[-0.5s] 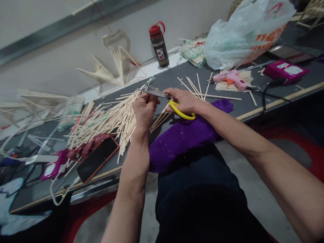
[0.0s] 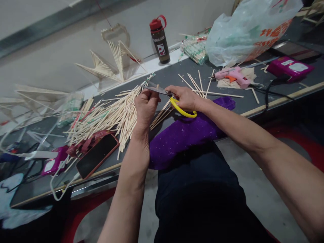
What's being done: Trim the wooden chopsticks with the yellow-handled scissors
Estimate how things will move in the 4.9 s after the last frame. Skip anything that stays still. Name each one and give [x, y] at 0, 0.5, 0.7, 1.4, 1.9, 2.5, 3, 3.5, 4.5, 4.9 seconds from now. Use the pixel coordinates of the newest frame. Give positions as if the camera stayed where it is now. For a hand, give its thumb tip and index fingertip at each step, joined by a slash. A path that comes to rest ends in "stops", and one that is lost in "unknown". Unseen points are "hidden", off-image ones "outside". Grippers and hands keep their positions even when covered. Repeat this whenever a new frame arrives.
right hand: [172, 102]/[165, 95] [173, 102]/[167, 96] [171, 103]/[166, 94] [170, 107]/[164, 94] [173, 104]/[165, 97] [169, 108]/[163, 93] [170, 107]/[164, 95] [173, 104]/[166, 98] [170, 107]/[164, 95] [173, 103]/[166, 97]

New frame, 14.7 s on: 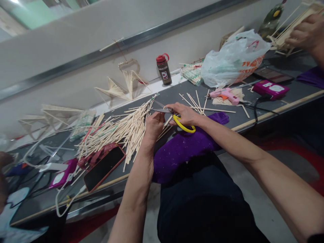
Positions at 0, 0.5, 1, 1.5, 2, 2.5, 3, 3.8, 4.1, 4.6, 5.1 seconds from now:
yellow-handled scissors: [174, 113] [174, 114] [172, 113] [187, 104] [190, 109] [197, 109] [189, 109] stops
short wooden chopstick: [162, 111] [161, 111] [158, 110] [151, 105] [160, 108] [161, 108] [162, 109] [162, 108] [160, 108] [169, 112] [168, 113]
long wooden chopstick: hidden hidden hidden hidden hidden [177, 135] [177, 135] [177, 135] [169, 127] [178, 124] [178, 124]
left hand: [164, 113]/[164, 118] [163, 113]/[164, 121] [159, 111]/[160, 118] [154, 108]/[157, 109] [161, 110]/[163, 113] [162, 111]/[164, 112] [163, 111]/[164, 112] [163, 111]/[165, 112] [162, 110]/[163, 113] [169, 114]/[170, 118] [170, 117]/[171, 122]
right hand: [171, 123]/[166, 109] [174, 119]/[166, 111] [169, 124]/[167, 110] [188, 112]/[187, 100] [191, 112]/[194, 106] [201, 110]/[205, 109] [192, 112]/[194, 107] [188, 131]/[185, 127] [180, 124]/[182, 125] [171, 104]/[175, 114] [168, 111]/[176, 118]

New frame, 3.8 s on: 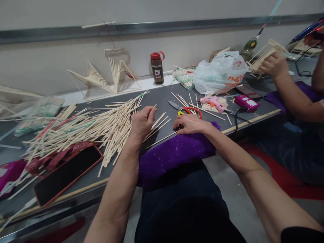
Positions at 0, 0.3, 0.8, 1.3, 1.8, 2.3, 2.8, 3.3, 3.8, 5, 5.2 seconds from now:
yellow-handled scissors: [183, 111] [183, 111] [183, 111] [183, 111] [183, 111] [184, 111] [182, 111] [175, 105] [167, 114] stops
short wooden chopstick: [154, 107] [152, 107] [161, 112] [161, 113] [163, 114] [158, 109] [153, 106] [148, 105] [141, 105] [148, 111] [149, 111]
long wooden chopstick: [162, 140] [161, 127] [158, 126] stops
left hand: [155, 110]/[156, 112] [154, 109]/[154, 112] [161, 115]/[161, 118] [162, 118]/[162, 122] [164, 118]/[162, 123] [159, 113]/[159, 116] [153, 110]/[155, 113] [149, 108]/[153, 110] [143, 108]/[145, 110] [150, 114]/[152, 115] [151, 114]/[153, 115]
right hand: [178, 133]/[175, 130] [171, 126]/[171, 127] [165, 105]/[168, 115] [161, 111]/[168, 119] [161, 108]/[169, 119] [186, 115]/[189, 110] [190, 117]/[186, 109] [177, 119]/[173, 100] [171, 130]/[164, 109] [163, 124]/[156, 110] [167, 121]/[157, 111]

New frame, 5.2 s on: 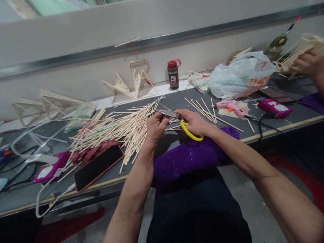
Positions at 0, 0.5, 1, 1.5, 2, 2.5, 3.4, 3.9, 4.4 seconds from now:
yellow-handled scissors: [182, 119] [183, 119] [187, 113] [182, 120] stops
short wooden chopstick: [166, 115] [168, 114] [172, 111] [167, 115] [168, 116] [170, 117] [169, 115] [170, 115] [172, 116]
left hand: [167, 118]/[169, 118] [170, 118]/[171, 119] [169, 117]/[170, 116] [170, 116]/[170, 116] [173, 116]/[172, 119] [172, 118]/[172, 121] [171, 117]/[171, 120] [172, 116]/[172, 124] [174, 117]/[172, 126]
right hand: [182, 125]/[173, 115] [183, 125]/[175, 116] [185, 122]/[181, 112] [178, 132]/[175, 113] [178, 133]/[173, 114] [183, 127]/[175, 116] [178, 128]/[176, 114] [177, 130]/[175, 114] [180, 129]/[175, 115]

